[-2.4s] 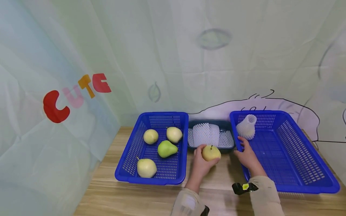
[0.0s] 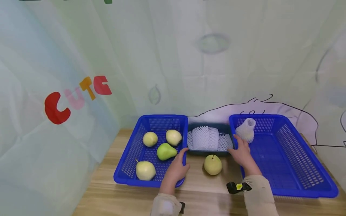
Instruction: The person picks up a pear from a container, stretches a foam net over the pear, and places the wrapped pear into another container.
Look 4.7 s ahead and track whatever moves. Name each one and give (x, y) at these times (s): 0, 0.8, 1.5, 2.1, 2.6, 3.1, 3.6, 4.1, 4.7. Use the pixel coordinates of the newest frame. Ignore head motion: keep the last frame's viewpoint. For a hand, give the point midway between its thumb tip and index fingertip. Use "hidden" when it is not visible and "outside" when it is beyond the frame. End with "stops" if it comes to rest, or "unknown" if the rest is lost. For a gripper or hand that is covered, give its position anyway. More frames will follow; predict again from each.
white foam net sleeve: (201, 137) (200, 134) (207, 138) (207, 136) (208, 134) (212, 143) (212, 157) (213, 160) (213, 163)
left hand: (181, 155) (181, 156) (197, 146) (182, 141) (183, 143) (190, 145) (195, 154) (196, 159) (195, 162)

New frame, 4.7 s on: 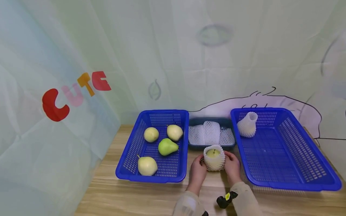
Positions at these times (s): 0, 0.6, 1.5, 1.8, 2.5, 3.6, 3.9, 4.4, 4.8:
round yellow pear: (214, 158) (215, 159) (215, 158) (215, 158) (216, 142) (275, 113) (277, 124) (272, 127) (270, 128)
white foam net sleeve: (214, 158) (216, 158) (216, 157) (215, 156) (218, 140) (279, 110) (280, 121) (274, 125) (272, 126)
left hand: (197, 157) (198, 156) (181, 151) stops
right hand: (217, 152) (219, 151) (209, 156) (207, 158) (210, 141) (267, 110) (272, 122) (268, 126) (266, 127)

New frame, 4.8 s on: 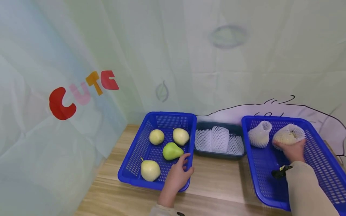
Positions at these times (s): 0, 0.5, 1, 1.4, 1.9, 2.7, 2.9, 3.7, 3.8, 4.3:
pale yellow pear with stem: (150, 170) (150, 170) (150, 170) (150, 170) (150, 170) (156, 170) (155, 168) (175, 137) (178, 137) (191, 139)
left hand: (185, 159) (185, 159) (185, 158) (184, 158) (152, 148) (152, 164) (152, 163) (169, 135) (171, 133) (185, 137)
right hand: (280, 138) (277, 136) (274, 132) (242, 150) (240, 153) stops

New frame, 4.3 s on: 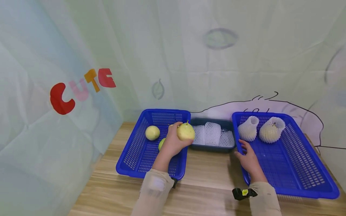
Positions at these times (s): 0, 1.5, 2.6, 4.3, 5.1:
pale yellow pear with stem: (186, 133) (211, 144) (212, 158) (213, 161) (213, 161)
left hand: (180, 131) (205, 142) (207, 157) (181, 149) (181, 150)

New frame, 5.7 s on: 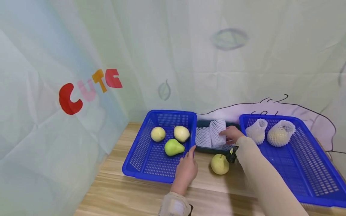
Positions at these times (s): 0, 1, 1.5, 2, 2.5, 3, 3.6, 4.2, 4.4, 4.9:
white foam net sleeve: (218, 133) (219, 139) (223, 137) (223, 141) (223, 146) (221, 157) (219, 162) stops
left hand: (187, 151) (204, 145) (201, 143) (199, 142) (197, 143) (202, 148) (203, 153) (198, 153) (204, 158) (211, 163)
right hand: (214, 133) (217, 138) (215, 136) (211, 141) (226, 134) (224, 146) (224, 155) (223, 153) stops

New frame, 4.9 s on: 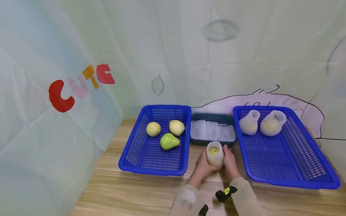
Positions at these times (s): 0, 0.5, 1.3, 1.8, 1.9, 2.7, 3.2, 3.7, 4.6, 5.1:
pale yellow pear with stem: (215, 155) (213, 142) (214, 136) (218, 138) (217, 138) (219, 135) (265, 119) (259, 131) (253, 139) (253, 139)
white foam net sleeve: (215, 154) (213, 139) (214, 134) (218, 137) (217, 137) (219, 134) (268, 117) (260, 130) (253, 138) (253, 138)
left hand: (207, 155) (203, 143) (201, 138) (197, 137) (197, 138) (198, 137) (179, 140) (180, 149) unknown
right hand: (217, 145) (214, 135) (212, 135) (209, 139) (209, 139) (213, 134) (255, 117) (247, 131) (244, 135) (252, 127)

